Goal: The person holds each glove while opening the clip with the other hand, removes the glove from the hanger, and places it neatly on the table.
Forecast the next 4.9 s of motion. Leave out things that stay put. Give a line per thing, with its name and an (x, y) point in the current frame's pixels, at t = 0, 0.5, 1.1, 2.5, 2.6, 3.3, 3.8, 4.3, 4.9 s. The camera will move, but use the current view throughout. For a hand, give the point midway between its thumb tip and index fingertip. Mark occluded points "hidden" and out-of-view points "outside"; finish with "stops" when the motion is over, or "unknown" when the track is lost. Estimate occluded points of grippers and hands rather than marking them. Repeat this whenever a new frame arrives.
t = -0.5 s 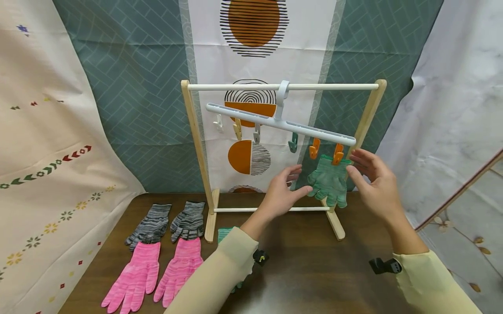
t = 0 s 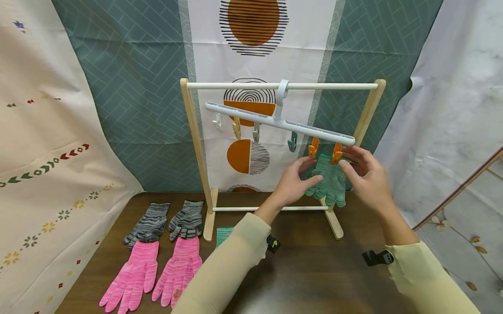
green knit glove: (329, 181) (331, 182) (333, 191) (328, 197) (327, 198) (316, 205) (308, 210) (297, 216) (287, 226)
left hand: (316, 167) (324, 165) (328, 172) (324, 179) (323, 180) (311, 188) (301, 191) (291, 197) (277, 205)

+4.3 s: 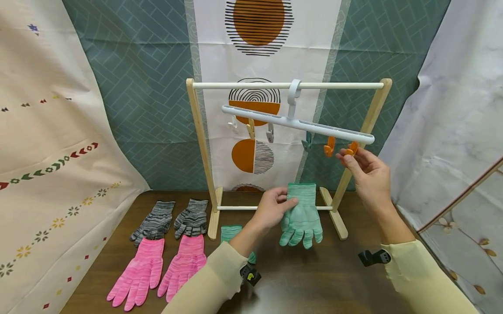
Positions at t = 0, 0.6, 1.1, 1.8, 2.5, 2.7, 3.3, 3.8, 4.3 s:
green knit glove: (301, 215) (291, 226) (285, 233) (278, 242) (276, 246) stops
left hand: (295, 197) (281, 204) (274, 211) (262, 223) (265, 224) (263, 225) (254, 223) (242, 216) (222, 209)
right hand: (344, 152) (346, 154) (346, 161) (346, 177) (350, 194) (351, 196) (355, 200) stops

